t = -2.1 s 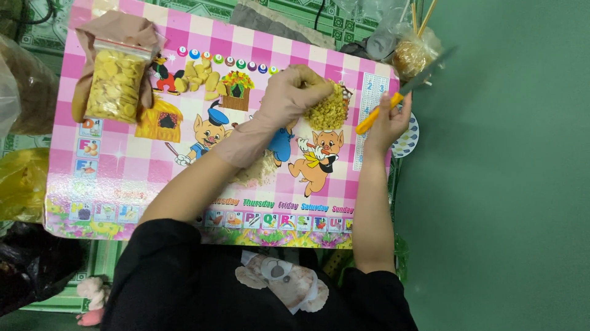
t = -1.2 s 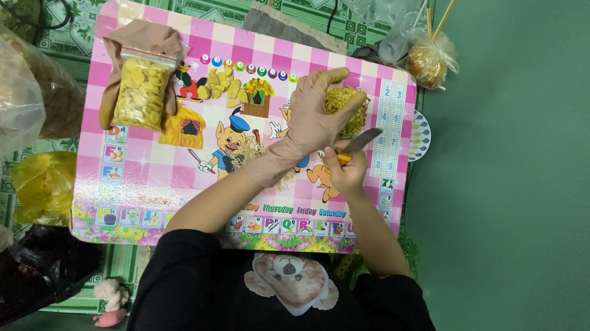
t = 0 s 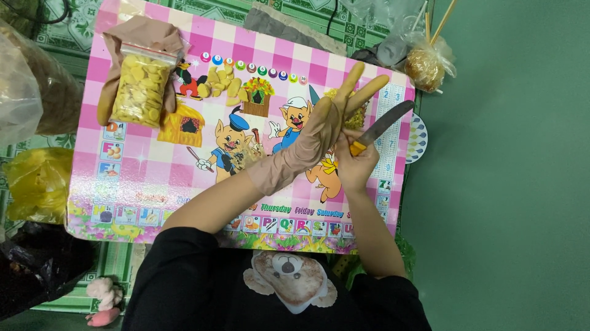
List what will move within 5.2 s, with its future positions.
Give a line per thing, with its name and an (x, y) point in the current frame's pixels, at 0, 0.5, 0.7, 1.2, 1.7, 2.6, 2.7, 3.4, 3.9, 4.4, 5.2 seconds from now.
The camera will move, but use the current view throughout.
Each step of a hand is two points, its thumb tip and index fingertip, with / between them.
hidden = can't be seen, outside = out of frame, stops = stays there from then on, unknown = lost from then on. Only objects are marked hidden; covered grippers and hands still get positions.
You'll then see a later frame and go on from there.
knife with yellow handle: (371, 136) (355, 145) (360, 131) (350, 129) (346, 133) (341, 134) (340, 134) (336, 135) (332, 136) (330, 136) (328, 138)
left hand: (327, 99)/(363, 65) (353, 95)/(361, 67) (265, 69)/(271, 55) (210, 100)/(208, 87) (208, 93)/(210, 83) (210, 96)/(217, 79) (196, 95)/(201, 64) (185, 85)/(193, 99) (187, 80)/(194, 97) (179, 85)/(175, 89) (186, 85)/(182, 89)
right hand: (339, 135)/(342, 131) (330, 146)/(330, 144) (334, 135)/(334, 128) (329, 134)/(325, 129) (327, 135)/(323, 129) (323, 136)/(322, 131) (322, 137)/(322, 132) (319, 137)/(319, 132) (317, 139)/(316, 134) stops

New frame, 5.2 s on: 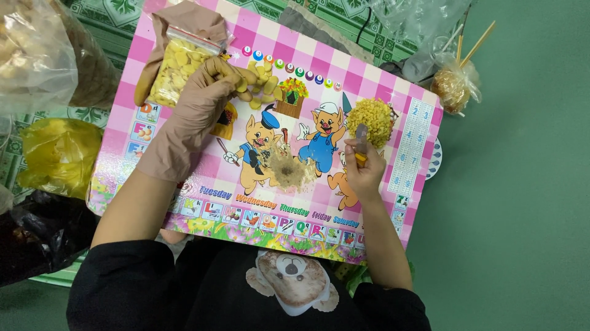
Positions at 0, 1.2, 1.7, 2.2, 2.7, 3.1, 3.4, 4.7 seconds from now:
knife with yellow handle: (361, 148) (354, 150) (350, 151) stops
small stack of yellow ginger slices: (240, 85) (247, 91) (250, 94) (253, 96) (253, 96) (254, 96) (255, 95) (254, 101)
left hand: (239, 79)/(235, 83) (254, 88)/(250, 85) (257, 101)/(246, 92) (259, 106)/(245, 97) (259, 101)/(247, 90) (264, 100)/(256, 88) (265, 95)/(268, 78) (258, 99)/(247, 100)

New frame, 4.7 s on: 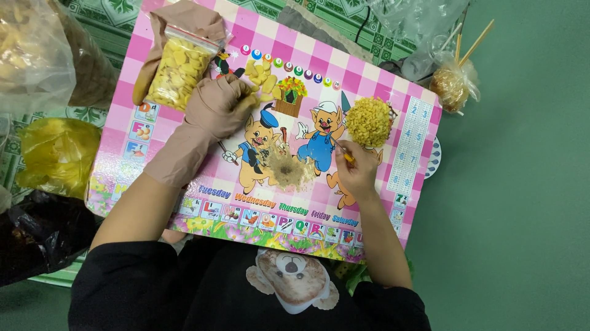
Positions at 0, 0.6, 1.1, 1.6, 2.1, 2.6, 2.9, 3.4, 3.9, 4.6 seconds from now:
small stack of yellow ginger slices: (252, 99) (251, 93) (241, 86) (236, 85) (239, 90) (246, 91) (247, 90) (251, 88) (250, 89) (246, 85)
left hand: (256, 97)/(245, 98) (249, 85)/(243, 92) (247, 78)/(246, 85) (236, 78)/(237, 81) (238, 79)/(243, 82) (245, 87)/(260, 89) (248, 82)/(246, 84) (257, 87)/(249, 81) (256, 85)/(260, 73) (258, 79)/(258, 80)

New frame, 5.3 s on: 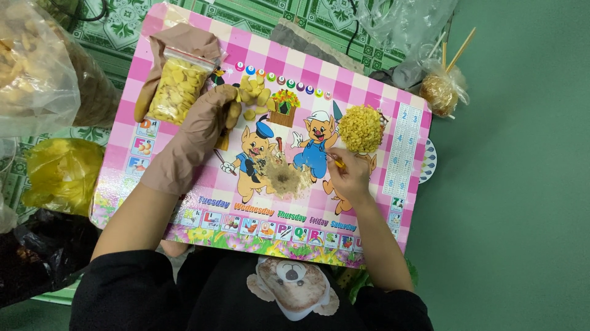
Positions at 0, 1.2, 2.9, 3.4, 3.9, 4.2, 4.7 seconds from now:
left hand: (232, 92)/(241, 94) (249, 113)/(248, 111) (249, 133)/(239, 90) (266, 121)/(250, 105) (257, 113)/(258, 77) (243, 108)/(239, 63) (242, 106)/(246, 83)

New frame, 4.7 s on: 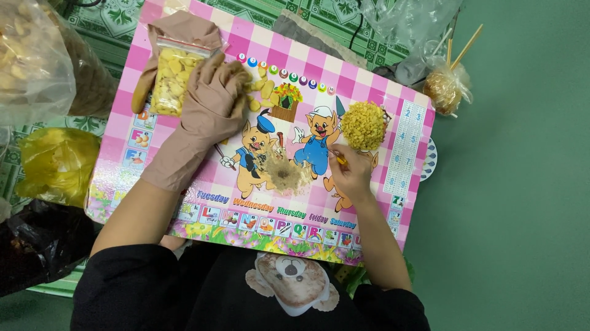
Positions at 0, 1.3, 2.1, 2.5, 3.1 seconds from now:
knife with yellow handle: (337, 157) (338, 145) (315, 171) stops
left hand: (244, 99)/(249, 76) (293, 169)/(291, 161) (281, 153)/(269, 153) (290, 146)/(277, 148) (286, 142)/(292, 129)
right hand: (330, 153)/(331, 149) (331, 149)/(335, 150) (329, 161)/(342, 182) stops

